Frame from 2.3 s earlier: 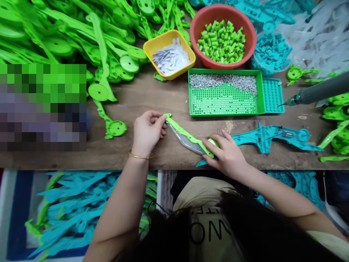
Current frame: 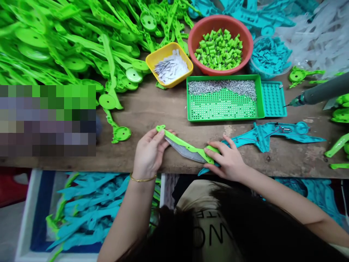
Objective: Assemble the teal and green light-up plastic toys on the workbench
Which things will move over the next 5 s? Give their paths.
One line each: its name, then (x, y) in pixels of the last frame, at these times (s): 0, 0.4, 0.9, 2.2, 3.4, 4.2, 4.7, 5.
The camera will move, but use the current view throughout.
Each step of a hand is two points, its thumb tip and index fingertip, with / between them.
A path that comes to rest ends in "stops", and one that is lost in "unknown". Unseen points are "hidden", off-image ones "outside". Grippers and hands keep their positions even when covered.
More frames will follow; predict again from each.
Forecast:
green toy arm with translucent light-up blade: (187, 147) (183, 146) (182, 147) (178, 151) (175, 159) (179, 160) (173, 166) (170, 162)
teal toy body shell: (262, 134) (264, 136) (264, 137) (276, 138) (287, 142) (288, 141) (297, 147) (306, 146)
left hand: (169, 131)/(164, 128) (174, 135)/(159, 128) (173, 138)/(157, 129) (183, 157)/(178, 145) (195, 162)/(192, 156) (205, 162)/(201, 156) (215, 172)/(208, 159) (223, 170)/(216, 168)
right hand: (206, 166)/(205, 151) (196, 158)/(202, 151) (191, 153)/(199, 151) (192, 163)/(203, 153) (195, 159)/(195, 159) (206, 163)/(206, 149) (211, 171)/(213, 160) (215, 176)/(217, 164)

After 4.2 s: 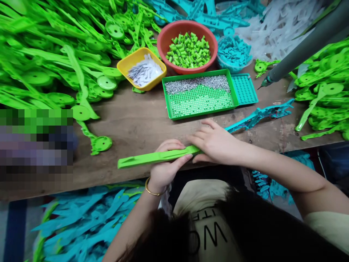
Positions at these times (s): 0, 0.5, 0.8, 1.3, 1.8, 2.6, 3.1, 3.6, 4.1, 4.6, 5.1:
green toy arm with translucent light-up blade: (162, 156) (155, 161) (149, 152) (181, 93) (197, 77) (187, 138) (164, 133) (146, 146) (141, 140) stops
teal toy body shell: (254, 119) (256, 119) (257, 113) (276, 107) (272, 104) (269, 122) (241, 124) (212, 134) (213, 135) (204, 134) (204, 134)
thin red and blue wire: hidden hidden hidden hidden hidden hidden hidden hidden hidden (287, 145) (283, 154)
left hand: (191, 154)/(185, 150) (202, 163)/(195, 152) (210, 159)/(203, 159) (239, 160)/(244, 151) (190, 141)/(198, 136) (146, 117)/(148, 124) (204, 152)/(200, 153) (174, 160)/(173, 163) (152, 161)/(150, 155) (223, 136)/(229, 130) (295, 130)/(283, 128)
right hand: (192, 156)/(191, 144) (196, 161)/(198, 152) (197, 163)/(200, 153) (207, 90)/(223, 110) (226, 70)/(231, 98) (203, 133)/(205, 130) (186, 126)/(185, 123) (221, 126)/(220, 126) (265, 122)/(262, 121) (296, 143)/(295, 145) (278, 151)/(272, 152)

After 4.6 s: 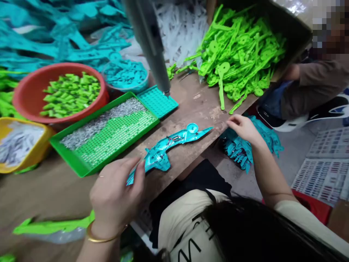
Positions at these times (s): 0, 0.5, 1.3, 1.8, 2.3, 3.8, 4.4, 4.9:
teal toy body shell: (156, 156) (156, 156) (155, 166) (162, 167) stops
thin red and blue wire: (222, 127) (226, 136) (231, 147) (240, 154) (193, 187) (176, 140) (184, 142) (176, 147)
left hand: (145, 166)/(145, 158) (213, 117)/(208, 119) (194, 155)/(196, 140) (168, 168)/(166, 149) (158, 174)/(180, 163) (151, 143)/(165, 139) (177, 151)/(178, 149) (159, 160)/(155, 156)
right hand: (226, 123)/(228, 124) (228, 132)/(226, 134) (249, 132)/(245, 133) (264, 140)/(260, 135) (204, 191)/(204, 192) (175, 138)/(165, 139) (190, 141)/(187, 139) (191, 143)/(186, 139)

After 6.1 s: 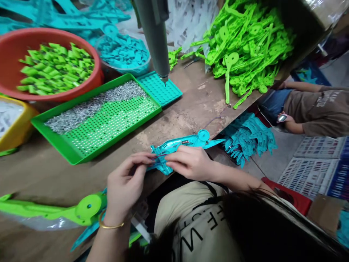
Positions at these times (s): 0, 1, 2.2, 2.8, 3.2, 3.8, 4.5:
thin red and blue wire: (161, 155) (163, 158) (163, 155) (168, 151) (166, 153) (165, 149) (165, 149)
left hand: (148, 163)/(152, 164) (158, 166)/(154, 157) (161, 159)/(165, 159) (165, 157)/(169, 158) (165, 156)/(165, 154) (162, 150)/(163, 149) (164, 149)/(164, 148)
right hand: (167, 164)/(165, 163) (169, 161)/(167, 162) (166, 157)/(164, 155) (171, 152)/(170, 152) (169, 151)/(168, 153) (167, 148)/(166, 150) (165, 149)/(166, 149)

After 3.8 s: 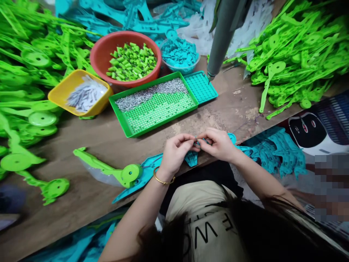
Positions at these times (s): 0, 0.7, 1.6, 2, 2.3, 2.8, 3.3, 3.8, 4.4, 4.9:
thin red and blue wire: (197, 141) (196, 141) (198, 142) (200, 137) (199, 137) (195, 136) (197, 136) (196, 136) (207, 128) (203, 129)
left hand: (196, 141)/(196, 140) (195, 141)/(195, 140) (199, 145)/(197, 144) (197, 144)/(195, 136) (197, 141)/(191, 130) (199, 139)/(189, 131) (199, 139)/(190, 132) (193, 140)/(188, 127) (189, 140)/(189, 135) (203, 134)/(204, 131)
right hand: (199, 141)/(197, 142) (197, 141)/(195, 142) (198, 142)/(199, 142) (203, 136)/(203, 137) (201, 140)/(195, 135) (197, 139)/(193, 135) (199, 138)/(194, 135) (204, 135)/(196, 133) (226, 123)/(222, 120) (207, 130)/(205, 129)

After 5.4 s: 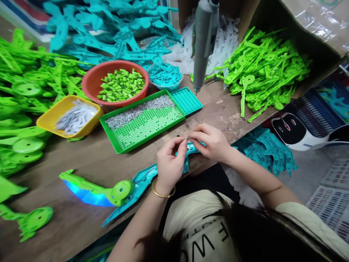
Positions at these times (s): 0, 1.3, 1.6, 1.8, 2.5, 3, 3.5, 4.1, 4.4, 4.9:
thin red and blue wire: (189, 138) (210, 126) (191, 135) (186, 136) (206, 130) (204, 136) (206, 143) (180, 155) stops
right hand: (192, 140)/(188, 138) (224, 116)/(222, 112) (192, 137)/(190, 133) (186, 136)/(186, 135) (231, 115)/(229, 117) (235, 119)/(235, 115) (238, 126)/(237, 121) (182, 158)/(181, 158) (184, 158)/(184, 159) (183, 158)/(184, 159)

